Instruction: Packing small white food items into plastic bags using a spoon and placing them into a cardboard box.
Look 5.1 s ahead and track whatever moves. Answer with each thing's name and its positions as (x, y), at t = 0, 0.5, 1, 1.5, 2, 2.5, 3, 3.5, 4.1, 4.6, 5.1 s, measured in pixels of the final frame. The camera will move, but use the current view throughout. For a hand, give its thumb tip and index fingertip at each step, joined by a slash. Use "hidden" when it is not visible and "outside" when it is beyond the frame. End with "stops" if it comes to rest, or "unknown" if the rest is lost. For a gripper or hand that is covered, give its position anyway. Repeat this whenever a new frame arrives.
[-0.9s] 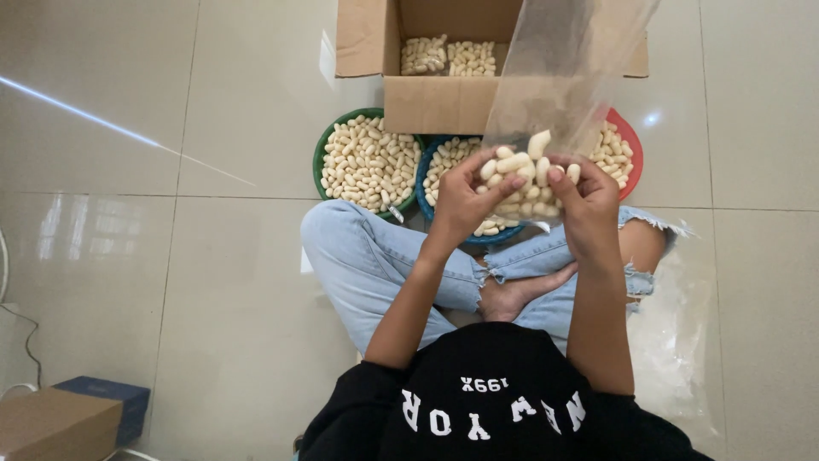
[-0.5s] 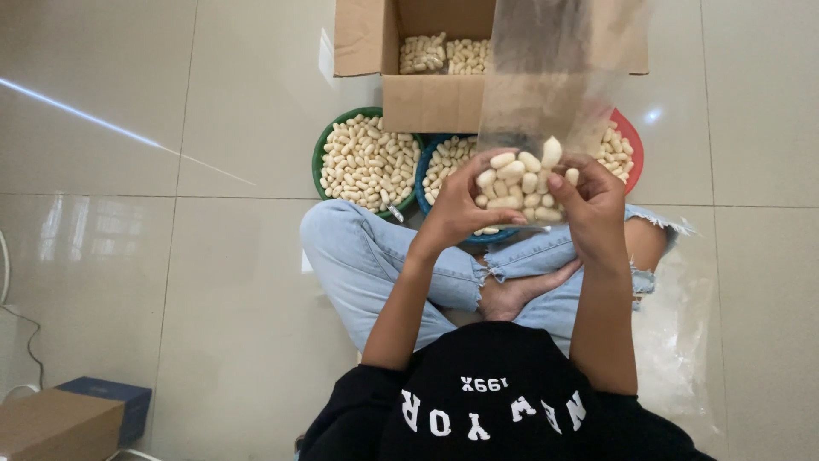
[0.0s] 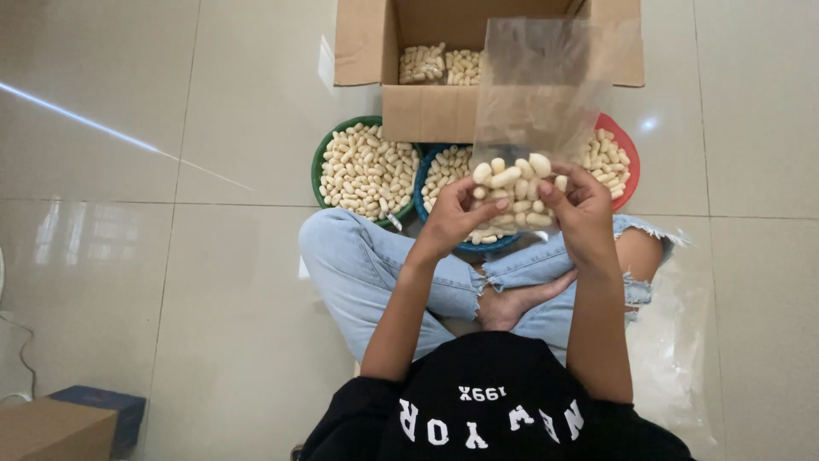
left hand: (509, 208)/(506, 183) (504, 188)/(503, 179) (511, 186)/(503, 153) (483, 168)/(501, 162) (477, 165)/(485, 167) (487, 179)/(484, 148) (482, 181)/(491, 158) (502, 190)/(500, 161) (496, 189)/(484, 146) (487, 176)/(474, 172) (503, 180)/(490, 179)
right hand: (543, 187)/(549, 168) (543, 186)/(546, 165) (536, 177)/(530, 170) (551, 170)/(536, 169) (547, 181)/(534, 180) (542, 184)/(539, 152) (544, 186)/(541, 166) (564, 157)/(553, 173) (549, 160)/(595, 133) (504, 191)/(527, 160) (529, 173)/(528, 178)

